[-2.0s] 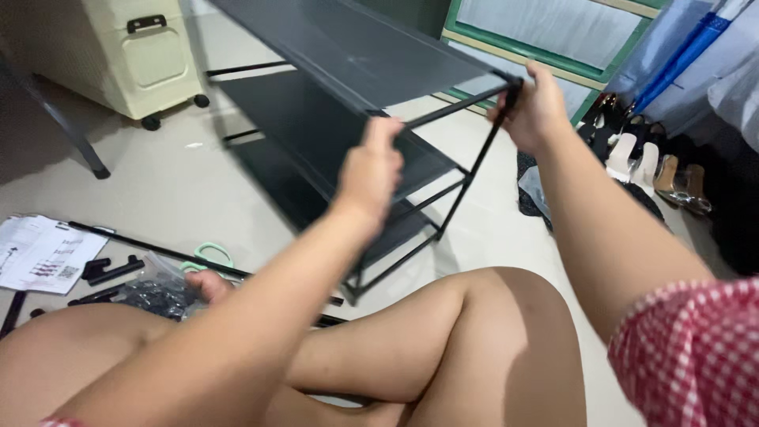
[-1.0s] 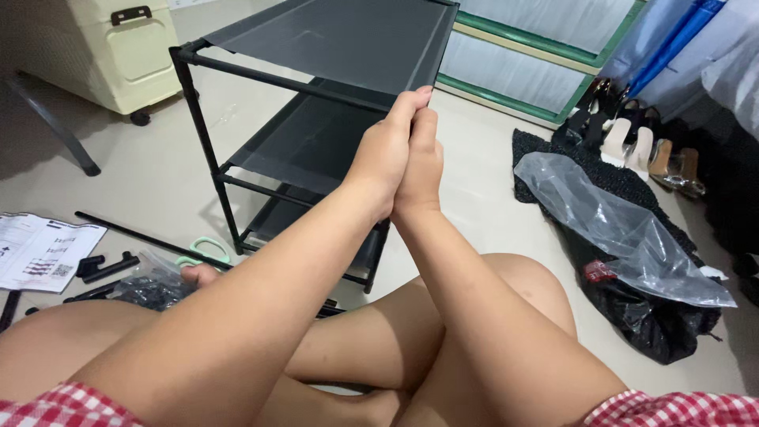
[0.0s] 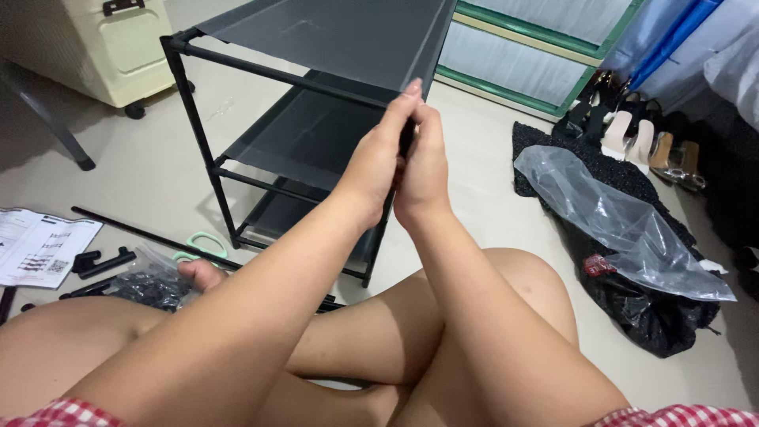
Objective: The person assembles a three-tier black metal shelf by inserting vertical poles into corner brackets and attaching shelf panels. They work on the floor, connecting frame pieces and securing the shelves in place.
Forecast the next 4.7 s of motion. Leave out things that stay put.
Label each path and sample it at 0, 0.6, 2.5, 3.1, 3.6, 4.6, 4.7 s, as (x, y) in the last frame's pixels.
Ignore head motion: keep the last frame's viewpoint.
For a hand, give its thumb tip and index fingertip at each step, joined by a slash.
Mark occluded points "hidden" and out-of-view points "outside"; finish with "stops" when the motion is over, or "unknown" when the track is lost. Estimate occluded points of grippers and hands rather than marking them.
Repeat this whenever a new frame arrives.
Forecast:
black three-tier shelf rack: (311, 136) (313, 137) (314, 160) (312, 164) (320, 156) (321, 146) (321, 148)
left hand: (408, 95)/(427, 107) (407, 98)/(434, 124) unknown
right hand: (425, 100)/(397, 118) (429, 103)/(393, 120) (413, 143)/(419, 122) (415, 139)/(417, 125) (437, 139)/(422, 148) (439, 116)/(428, 168) (439, 117)/(428, 168)

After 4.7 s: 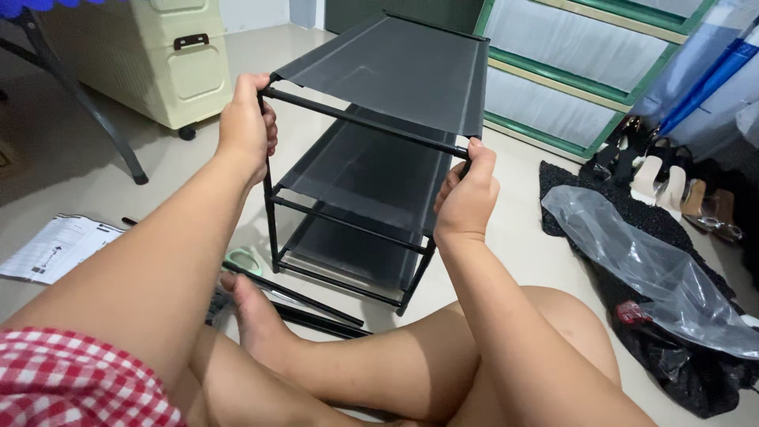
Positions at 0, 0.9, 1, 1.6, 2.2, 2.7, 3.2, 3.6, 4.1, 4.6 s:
black three-tier shelf rack: (370, 164) (390, 167) (390, 168) (393, 158) (398, 161) (397, 167) (396, 142) (397, 144) (406, 163) (411, 160)
left hand: (259, 75)/(257, 113) (316, 178)/(307, 195) (315, 179)/(306, 195) (324, 126)/(318, 141) (310, 84)/(317, 113) (315, 81)/(321, 115) (451, 102)/(479, 119) (488, 149)/(486, 178) (295, 75)/(298, 90) (310, 59)/(313, 60)
right hand: (480, 140)/(468, 186) (493, 174)/(477, 194) (481, 187)/(472, 203) (508, 163)/(488, 169) (534, 131)/(519, 160) (536, 126)/(512, 156) (506, 111)/(500, 121) (541, 149)/(536, 152) (620, 138)/(616, 146) (583, 133)/(591, 145)

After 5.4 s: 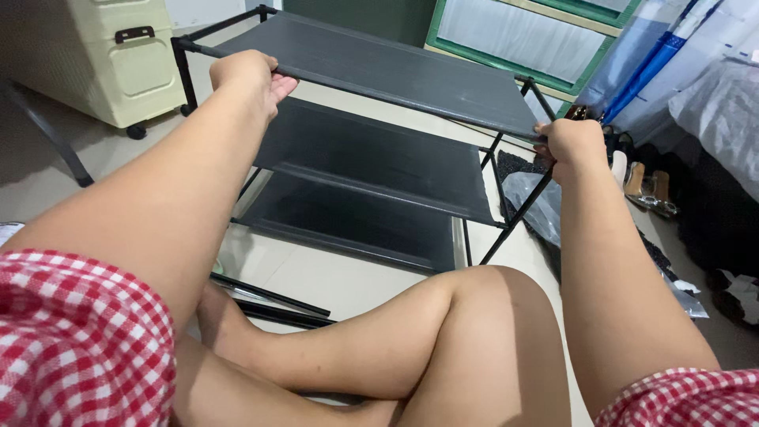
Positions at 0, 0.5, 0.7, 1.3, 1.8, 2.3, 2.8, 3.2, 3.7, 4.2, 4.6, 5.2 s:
left hand: (268, 62)/(273, 64) (274, 65)/(279, 70) (253, 99)/(261, 108) (231, 171)/(230, 176) (230, 172)/(228, 172) (226, 173)/(192, 173) (236, 164)/(211, 147) (230, 154)/(221, 153) (237, 148)/(229, 140) (218, 132)/(222, 148) (244, 150)/(239, 157) (252, 154)/(242, 163)
right hand: (541, 128)/(541, 132) (548, 122)/(550, 127) (587, 142)/(598, 144) (497, 210)/(491, 216) (500, 213)/(492, 211) (501, 208)/(493, 208) (505, 207)/(497, 205) (505, 207)/(497, 206) (504, 207)/(498, 204) (510, 209)/(504, 206) (515, 211)/(509, 207) (519, 211)/(510, 207)

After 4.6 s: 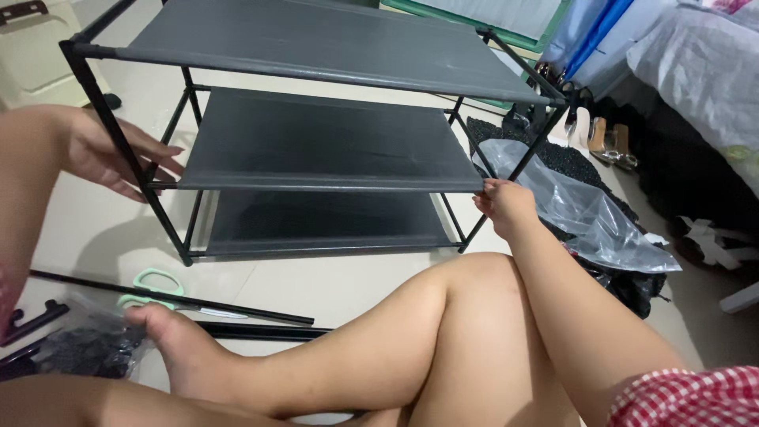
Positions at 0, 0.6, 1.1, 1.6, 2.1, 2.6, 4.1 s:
black three-tier shelf rack: (330, 140) (328, 140) (328, 140) (327, 145) (329, 147) (327, 143) (313, 164)
left hand: (179, 155)/(175, 164) (190, 158)/(180, 169) (187, 154)/(177, 168) (57, 178)/(76, 178) (202, 251)/(205, 251) (226, 264)/(220, 264) outside
right hand: (490, 186)/(484, 182) (494, 185)/(485, 182) (496, 184)/(484, 181) (515, 194)/(505, 190) (505, 209)/(496, 205) (512, 206)/(504, 203) (318, 63)/(325, 67)

